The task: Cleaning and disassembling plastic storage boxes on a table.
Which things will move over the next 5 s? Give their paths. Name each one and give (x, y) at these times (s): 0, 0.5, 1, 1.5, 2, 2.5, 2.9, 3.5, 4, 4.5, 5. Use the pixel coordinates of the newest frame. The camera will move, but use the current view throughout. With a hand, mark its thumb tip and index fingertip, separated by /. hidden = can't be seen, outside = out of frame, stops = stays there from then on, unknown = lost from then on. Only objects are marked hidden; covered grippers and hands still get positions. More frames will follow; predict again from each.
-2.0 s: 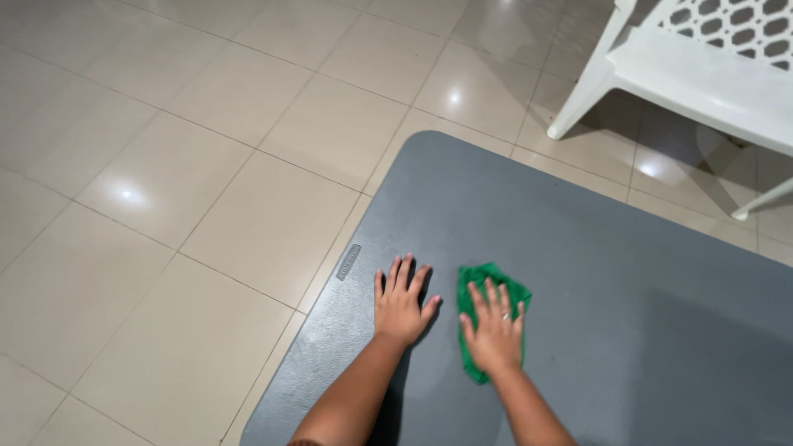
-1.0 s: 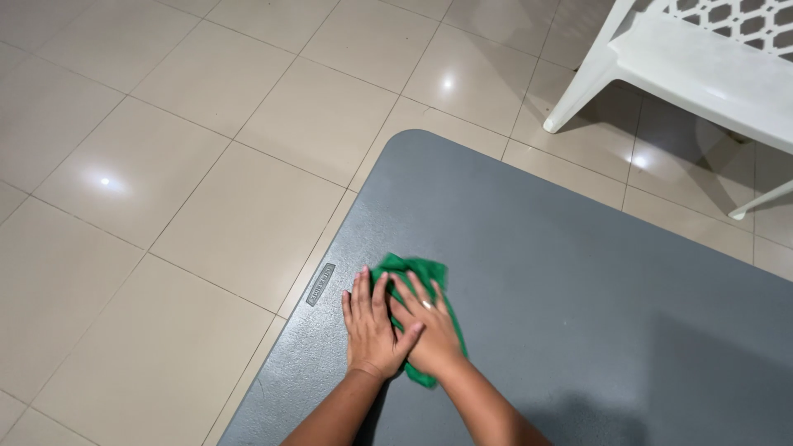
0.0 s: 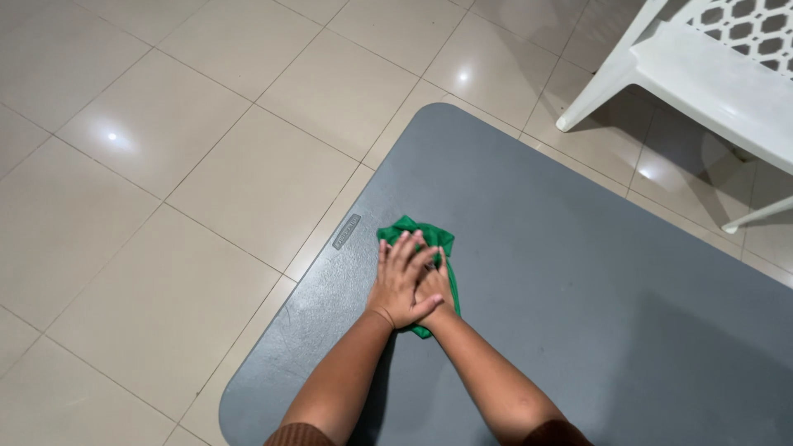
green cloth: (419, 266) (478, 333) (392, 315) (450, 403) (495, 415) outside outside outside outside outside outside
left hand: (443, 297)/(433, 247) (361, 373)/(334, 328) (318, 441)/(295, 394) outside/(343, 401) outside/(353, 410) outside/(372, 413) outside outside outside outside outside
right hand: (387, 287)/(390, 244) (450, 351)/(451, 316) (356, 346)/(356, 308) (414, 431)/(417, 394) (469, 420)/(493, 399) outside outside outside outside outside outside

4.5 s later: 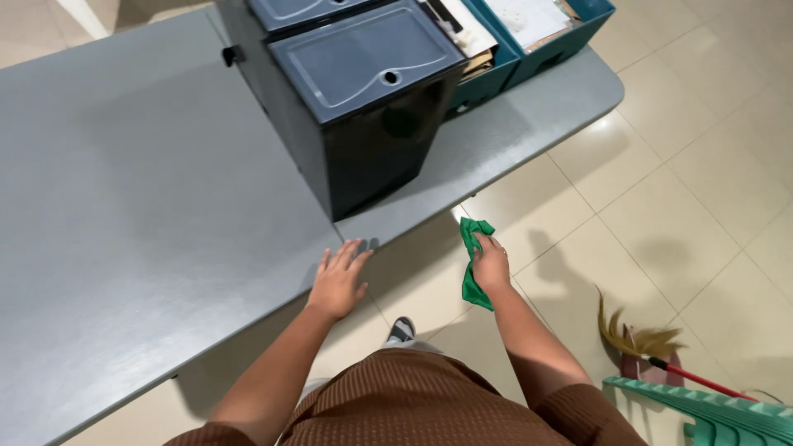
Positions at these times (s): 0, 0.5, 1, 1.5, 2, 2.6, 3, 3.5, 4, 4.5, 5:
green cloth: (478, 260) (455, 220) (503, 184) (509, 144) (512, 172) stops
black plastic storage box: (365, 130) (365, 130) (365, 130) (365, 130) (365, 130) (321, 251) (175, 297) (157, 270) (131, 238) (119, 240) (111, 284)
clear box door with black frame: (365, 57) (365, 57) (365, 57) (365, 57) (365, 57) (308, 236) (248, 214) (181, 190) (180, 177) (171, 205) (145, 270)
left hand: (364, 286)/(368, 251) (430, 240)/(429, 211) (442, 236)/(440, 220) (459, 217)/(437, 203) (384, 218)/(322, 227) (290, 340)/(219, 337) (187, 307)/(101, 281) (218, 316)/(163, 283) (124, 310)/(97, 273) (88, 326)/(51, 288) (184, 349)/(183, 301)
right hand: (476, 247)/(473, 230) (463, 227)/(445, 217) (513, 176)/(501, 169) (510, 173)/(489, 138) (448, 162)/(441, 121) (386, 300)/(385, 282) (278, 331)/(267, 280) (224, 206)/(223, 164) (221, 213)/(237, 209) (216, 245)/(228, 232) (198, 274)/(209, 221)

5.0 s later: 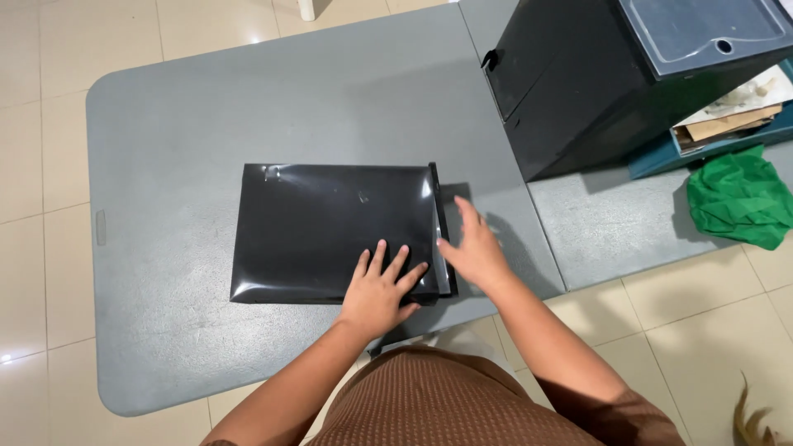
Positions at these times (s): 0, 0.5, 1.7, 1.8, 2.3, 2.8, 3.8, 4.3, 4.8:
black plastic storage box: (337, 233) (357, 226) (363, 236) (361, 236) (327, 244) (319, 230) (328, 165) stops
clear box door with black frame: (442, 229) (463, 247) (485, 246) (482, 248) (457, 263) (446, 246) (432, 241) stops
left hand: (417, 308)/(424, 264) (407, 302)/(420, 265) (436, 189)/(430, 187) (435, 190)/(429, 188) (404, 192)/(401, 191) (387, 178)/(376, 159) (380, 238)/(378, 205) (388, 232)/(379, 201) (389, 229)/(380, 198)
right hand: (440, 242)/(460, 196) (448, 185)/(447, 174) (443, 203)/(449, 185) (441, 208)/(449, 189) (456, 200)/(463, 201) (451, 196)/(446, 185) (462, 212)/(464, 218) stops

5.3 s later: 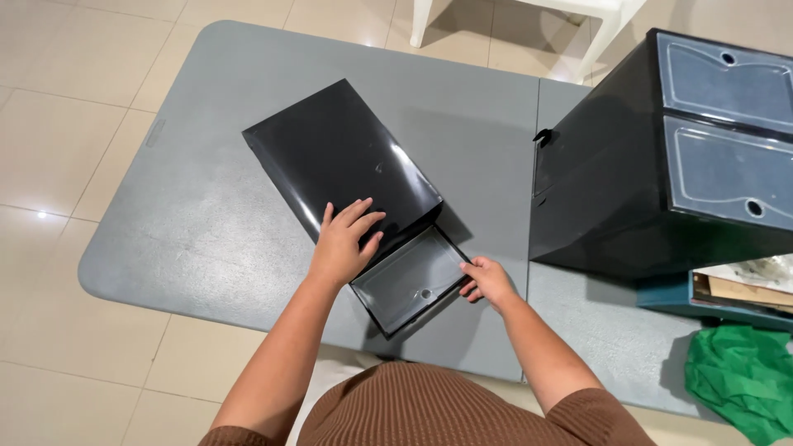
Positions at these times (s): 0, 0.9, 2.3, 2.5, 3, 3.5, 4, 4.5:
black plastic storage box: (343, 173) (331, 177) (346, 173) (342, 174) (356, 175) (361, 174) (323, 167) (339, 163)
clear box door with black frame: (410, 280) (404, 278) (418, 275) (422, 270) (437, 263) (441, 257) (480, 249) (482, 246)
left hand: (378, 237)/(380, 217) (344, 275)/(354, 244) (341, 280)/(316, 219) (336, 272)/(302, 217) (384, 269)/(318, 234) (379, 277)/(339, 244) (328, 270)/(297, 240) (348, 270)/(332, 246)
right hand: (461, 264)/(463, 272) (405, 285)/(415, 274) (397, 315)/(400, 306) (406, 313)/(406, 304) (417, 300)/(424, 291) (409, 293)/(407, 296) (483, 294)/(477, 291) (490, 291)/(520, 271)

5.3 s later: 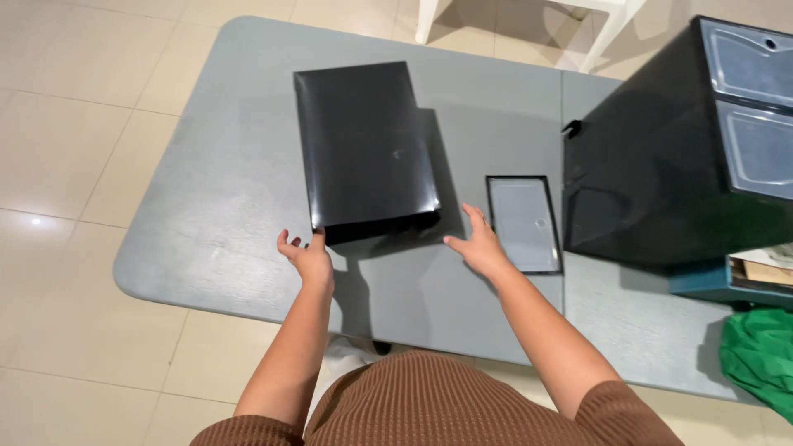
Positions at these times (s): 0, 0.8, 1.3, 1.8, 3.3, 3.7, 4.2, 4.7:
black plastic storage box: (365, 149) (317, 142) (342, 147) (363, 198) (339, 174) stops
left hand: (317, 230)/(282, 234) (274, 234)/(249, 195) (271, 224)/(272, 191) (268, 257)/(282, 231) (311, 168)/(293, 130) (329, 166)/(307, 153) (342, 184)/(298, 157) (253, 112)/(245, 103)
right hand: (446, 240)/(464, 205) (364, 193)/(379, 185) (410, 228)/(415, 219) (435, 198)/(424, 185) (402, 160)/(396, 143) (384, 165)/(390, 160) (387, 196)/(395, 170) (448, 169)/(453, 147)

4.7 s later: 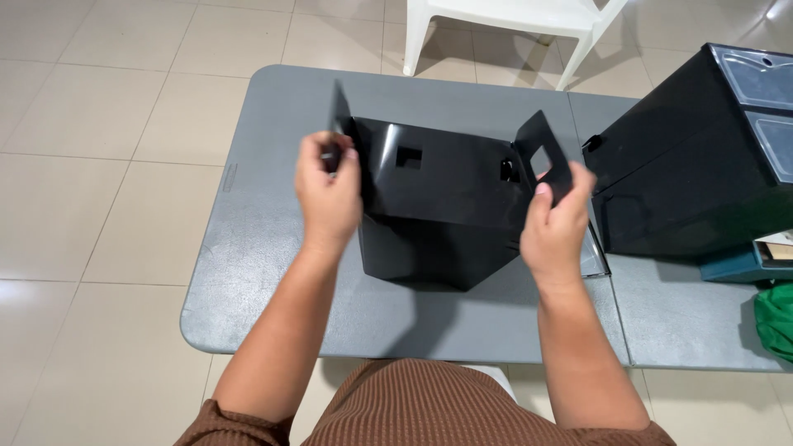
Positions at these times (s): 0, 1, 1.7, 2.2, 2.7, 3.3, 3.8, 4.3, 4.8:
black plastic storage box: (440, 208) (441, 204) (447, 232) (452, 233) (436, 229) (375, 239) (344, 194) (322, 179) (322, 179)
left hand: (353, 152)/(343, 144) (343, 177)/(382, 123) (369, 278)/(348, 244) (343, 290)/(311, 190) (339, 228)/(316, 191) (383, 289)/(364, 246) (375, 274)/(370, 251) (478, 253)/(478, 228) (699, 259)/(706, 203)
right hand: (542, 190)/(546, 170) (538, 199)/(551, 177) (509, 287)/(563, 175) (524, 275)/(521, 219) (541, 232)/(542, 195) (415, 320)/(421, 279) (388, 272)/(387, 246) (532, 259)/(542, 229) (746, 224)/outside

